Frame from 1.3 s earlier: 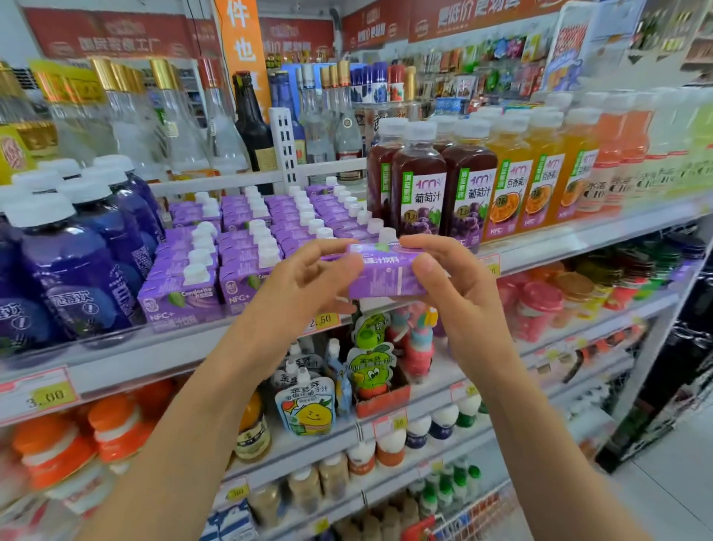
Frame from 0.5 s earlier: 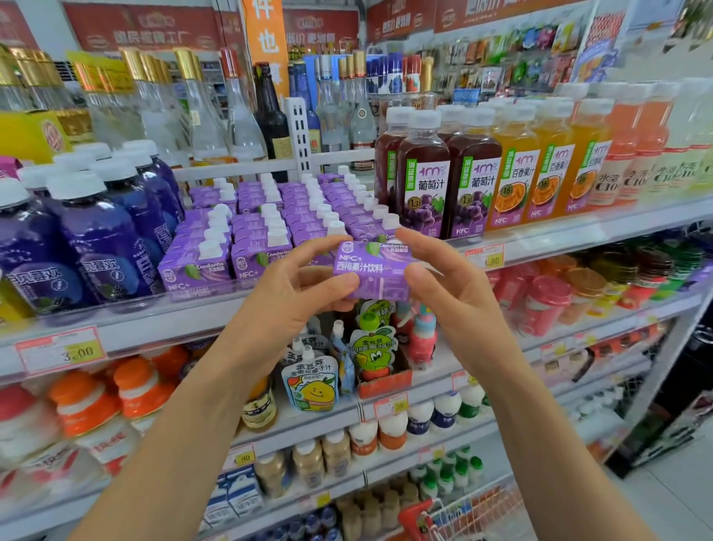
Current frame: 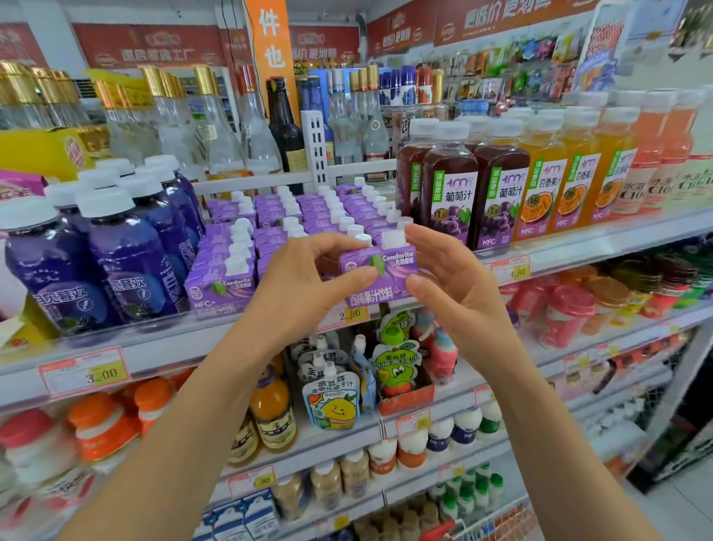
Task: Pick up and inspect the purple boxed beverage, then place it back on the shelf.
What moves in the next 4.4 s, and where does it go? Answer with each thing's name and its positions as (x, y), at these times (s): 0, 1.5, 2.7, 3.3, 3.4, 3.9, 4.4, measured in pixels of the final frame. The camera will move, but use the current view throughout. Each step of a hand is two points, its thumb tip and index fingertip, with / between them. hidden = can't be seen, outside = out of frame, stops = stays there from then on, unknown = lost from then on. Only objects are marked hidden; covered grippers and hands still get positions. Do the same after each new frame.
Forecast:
purple juice carton with white cap: (379, 273) (356, 177) (351, 190) stops
purple juice carton with white cap: hidden hidden (350, 187) (354, 140) (351, 139) (343, 178) (360, 213)
left hand: (376, 268)/(370, 245) (357, 184)/(347, 174) (359, 179)/(361, 179) (347, 115)/(353, 114) (343, 111)/(351, 109) (342, 144)/(355, 146) (340, 188)/(341, 187)
right hand: (407, 277)/(402, 234) (379, 248)/(381, 232) (373, 226)/(373, 223) (373, 192)/(371, 189) (374, 169)/(373, 156) (366, 157)/(365, 147) (380, 203)/(370, 202)

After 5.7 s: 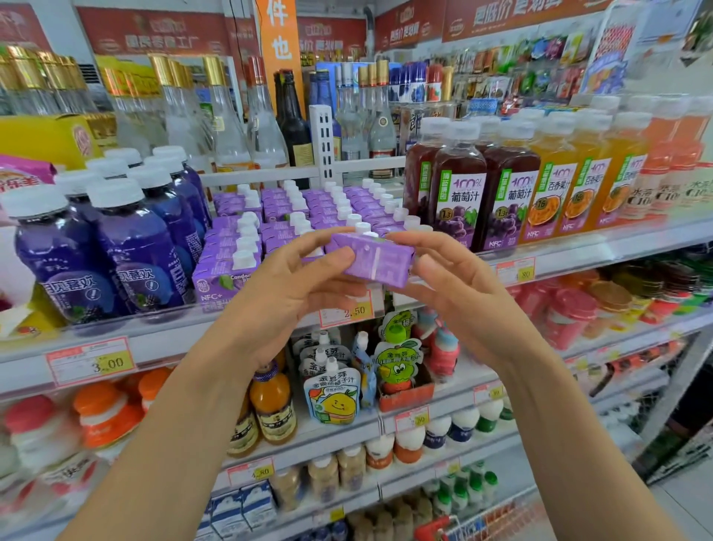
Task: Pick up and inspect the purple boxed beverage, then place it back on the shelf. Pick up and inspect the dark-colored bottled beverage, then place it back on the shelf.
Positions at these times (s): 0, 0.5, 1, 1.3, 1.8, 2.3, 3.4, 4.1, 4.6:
purple juice carton with white cap: (372, 260) (394, 259) (394, 239) (383, 225) (351, 151) (360, 170) hidden hidden hidden
dark grape juice bottle: (458, 187) (458, 187) (458, 187) (458, 187) (458, 187) (458, 187) (458, 187) (473, 198) (544, 304)
left hand: (348, 254)/(359, 238) (398, 259)/(391, 230) (395, 249)/(391, 186) (389, 227)/(395, 200) (357, 150)/(346, 134) (362, 172)/(356, 157) (387, 159)/(381, 168) (454, 204)/(449, 171) (557, 337)/(529, 297)
right hand: (414, 257)/(392, 242) (392, 274)/(380, 246) (401, 244)/(412, 207) (397, 207)/(399, 184) (363, 230)/(372, 220) (364, 234)/(375, 224) (438, 198)/(439, 182) (483, 162)/(510, 140) (598, 233)/(589, 216)

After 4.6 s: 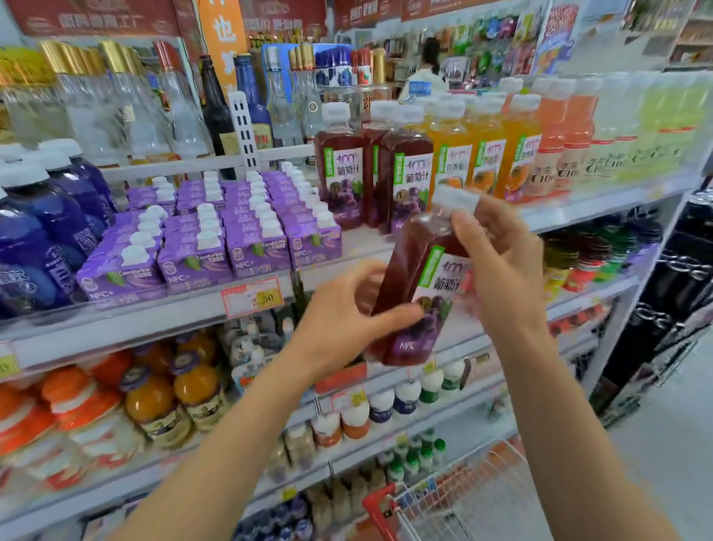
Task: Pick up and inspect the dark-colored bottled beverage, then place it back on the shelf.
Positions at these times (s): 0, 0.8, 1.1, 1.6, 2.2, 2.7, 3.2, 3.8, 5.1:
dark grape juice bottle: (423, 281) (367, 449) (356, 459) (348, 457) (348, 466) (339, 495) (348, 486) (365, 409) (362, 180)
left hand: (425, 310)/(407, 276) (381, 502)/(350, 437) (353, 489)/(350, 457) (359, 495)/(342, 448) (351, 498)/(348, 466) (325, 459)/(343, 463) (334, 507)/(339, 460) (372, 449)/(359, 405) (330, 259)/(329, 208)
right hand: (456, 212)/(454, 196) (366, 412)/(374, 407) (363, 441)/(368, 411) (354, 445)/(369, 419) (356, 449)/(367, 422) (353, 489)/(339, 462) (373, 453)/(380, 426) (382, 358)/(376, 353) (346, 125)/(365, 110)

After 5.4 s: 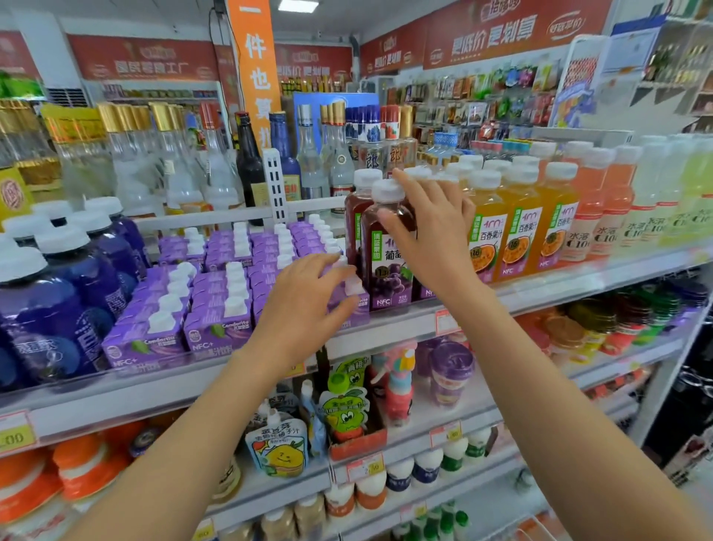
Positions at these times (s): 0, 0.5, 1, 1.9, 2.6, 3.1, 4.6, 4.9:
dark grape juice bottle: (359, 221) (359, 227) (355, 200) (343, 301) (404, 451) (405, 462) (405, 482) (397, 467)
left hand: (357, 295)/(351, 270) (358, 206)/(353, 190) (347, 183)/(340, 161) (342, 334)/(304, 274) outside/(410, 481) outside/(408, 492) outside/(393, 491) outside/(377, 475)
right hand: (381, 206)/(397, 172) (388, 211)/(403, 176) (395, 202)/(412, 170) (354, 332)/(367, 276) (422, 463)/(413, 421) (426, 496)/(426, 444) (428, 454)/(419, 447) (432, 461)/(431, 419)

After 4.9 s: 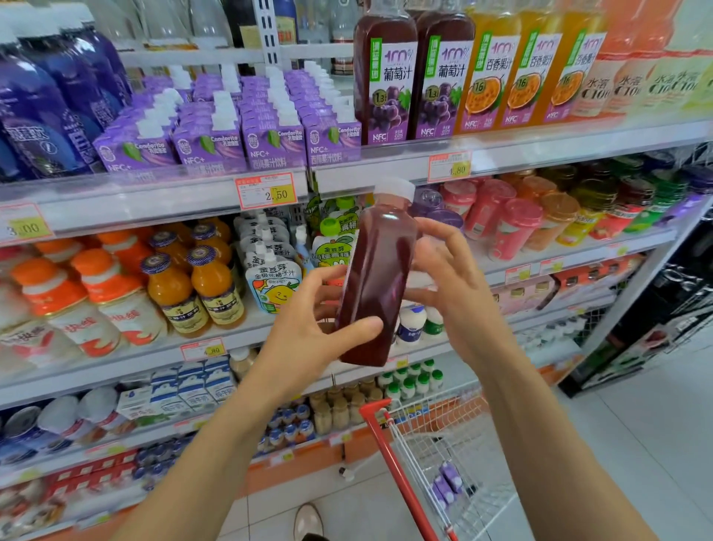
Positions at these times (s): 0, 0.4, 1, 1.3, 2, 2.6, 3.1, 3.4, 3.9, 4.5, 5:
dark grape juice bottle: (377, 277) (380, 266) (352, 28) outside (360, 50) (354, 43) (355, 46) (356, 45) (354, 45) (354, 45) hidden
wire shopping cart with red handle: (446, 460) (446, 460) (446, 460) (446, 460) (446, 460) (446, 460) (446, 460) (446, 460) (446, 460) (446, 460) (464, 429)
left hand: (386, 321)/(357, 269) (383, 284)/(384, 262) (372, 69)/(326, 17) outside (366, 53)/(354, 35) (364, 10)/(364, 9) (358, 4)/(366, 24) (362, 6)/(373, 25) outside/(366, 15) (438, 280)/(446, 272) (406, 447)/(399, 437)
right hand: (405, 249)/(409, 228) (386, 228)/(394, 197) (439, 70)/(442, 38) outside outside outside outside outside outside (453, 289)/(455, 280) (422, 471)/(434, 477)

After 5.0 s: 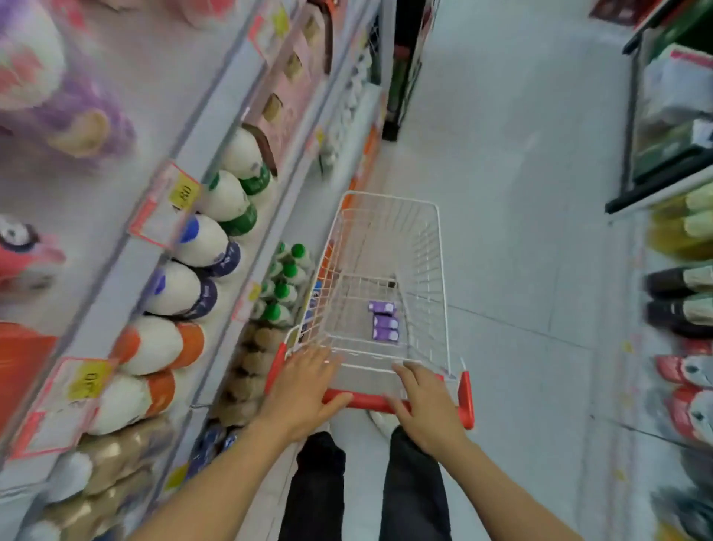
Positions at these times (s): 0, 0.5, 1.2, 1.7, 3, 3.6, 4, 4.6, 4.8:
wire shopping cart with red handle: (379, 296) (381, 290) (425, 210) (440, 161) (427, 147) (427, 147) (427, 147) hidden hidden
left hand: (351, 387)/(332, 371) (363, 390)/(341, 372) (410, 279)/(395, 265) (429, 206)/(416, 200) (403, 99)/(392, 104) unknown
right hand: (386, 391)/(392, 365) (390, 378)/(397, 375) (431, 278)/(438, 278) (448, 213)/(453, 217) (421, 91)/(418, 98) unknown

